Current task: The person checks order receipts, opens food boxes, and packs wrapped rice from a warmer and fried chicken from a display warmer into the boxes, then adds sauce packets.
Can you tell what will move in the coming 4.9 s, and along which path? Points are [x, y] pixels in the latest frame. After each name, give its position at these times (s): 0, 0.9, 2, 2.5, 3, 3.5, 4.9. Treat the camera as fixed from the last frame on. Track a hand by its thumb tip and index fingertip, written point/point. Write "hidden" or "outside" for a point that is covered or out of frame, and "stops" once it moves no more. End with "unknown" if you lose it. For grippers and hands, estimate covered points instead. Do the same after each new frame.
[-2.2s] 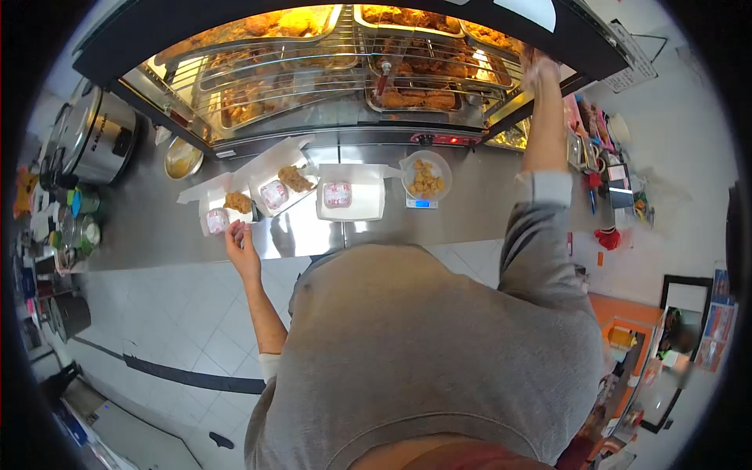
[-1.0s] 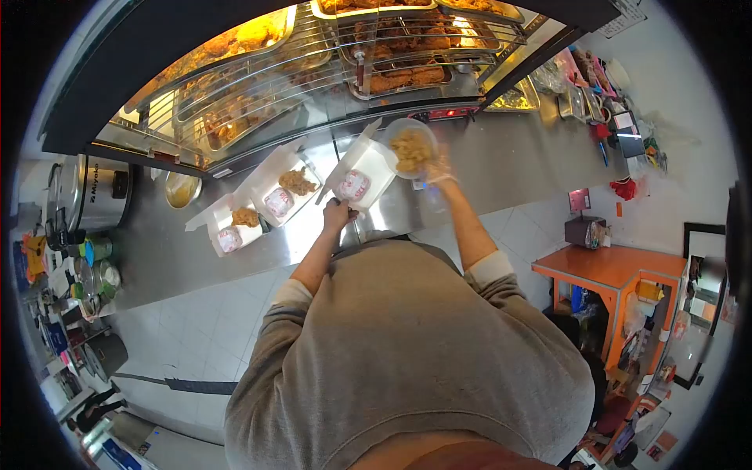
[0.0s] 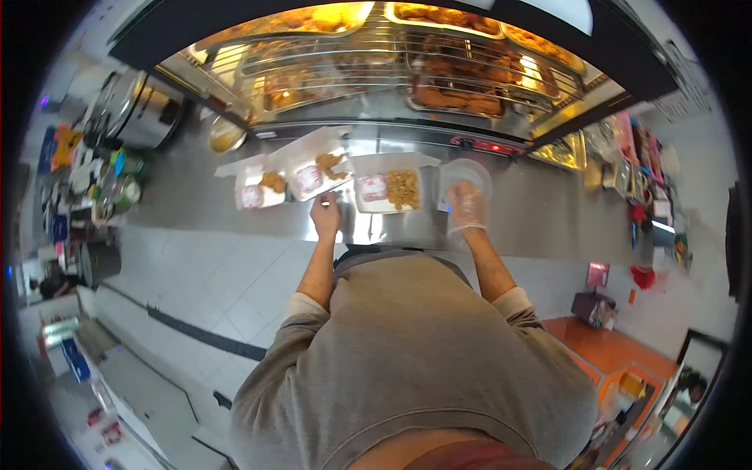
small white food box with drumstick: [260, 188] [245, 189] [507, 233] [590, 214] [558, 202] [548, 201] [548, 201]
small white food box with fried chicken: [318, 173] [308, 193] [532, 238] [584, 218] stops
large white food box: [388, 188] [362, 187] [583, 254] [628, 233] [623, 235] stops
portion of fried chicken bites: [402, 188] [373, 186] [589, 256] [632, 235] [625, 235] stops
sliding glass warmer door: [311, 70] [311, 70] [311, 70] [311, 70] [320, 79] [474, 83] [570, 114]
short white order receipt: [569, 13] [569, 13] [569, 13] [569, 13] [569, 13] [569, 13] [622, 218]
left hand: [329, 194]/[329, 195] [277, 195]/[275, 194] [527, 242]/[527, 240] [563, 182]/[554, 163] [463, 93]/[424, 80] [546, 129]/[522, 97] [614, 226]/[617, 221]
right hand: [447, 191]/[452, 190] [327, 193]/[334, 189] [565, 244]/[565, 239] [601, 229]/[604, 226] [566, 221]/[572, 214] [561, 245]/[568, 236] [609, 250]/[612, 246]

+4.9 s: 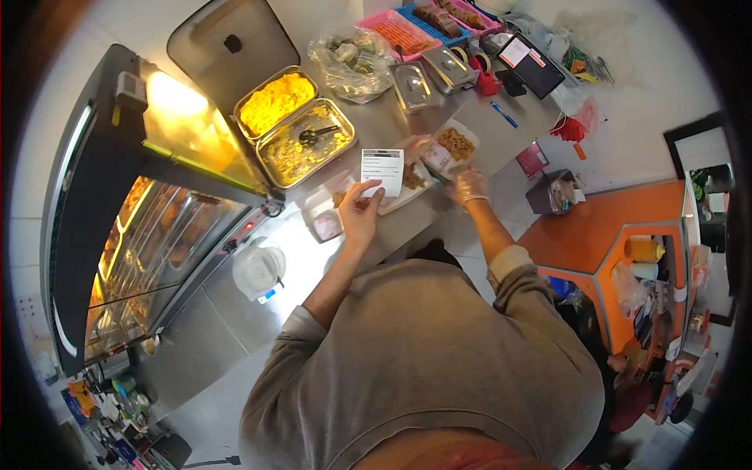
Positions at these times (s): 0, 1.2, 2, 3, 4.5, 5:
large white food box: [448, 149] [469, 137] stops
portion of fried chicken bites: [457, 145] [479, 135] stops
short white order receipt: [382, 172] [456, 168] stops
brown sauce packet: hidden hidden [468, 22] [495, 42] [477, 134] [477, 134]
left hand: [381, 191]/[379, 182] [452, 171]/[440, 170] [424, 67]/[424, 60] [469, 67]/[461, 63] [417, 109]/[420, 111] [99, 322]/[99, 325]
right hand: [453, 182]/[455, 173] [481, 15]/[478, 14] [468, 23]/[467, 22] [503, 29]/[497, 26] outside [456, 28]/[444, 20]

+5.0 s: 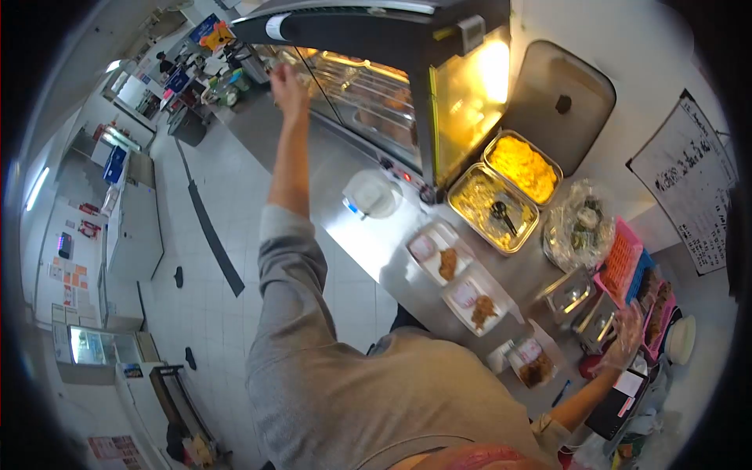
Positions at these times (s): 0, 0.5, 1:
long white order receipt: [277, 27] [326, 84] [404, 237]
left hand: [287, 65]/[285, 65] [326, 90]/[319, 79] [403, 250]/[407, 238]
right hand: [626, 315]/[633, 301] [559, 291]/[566, 281] [554, 307]/[562, 298]

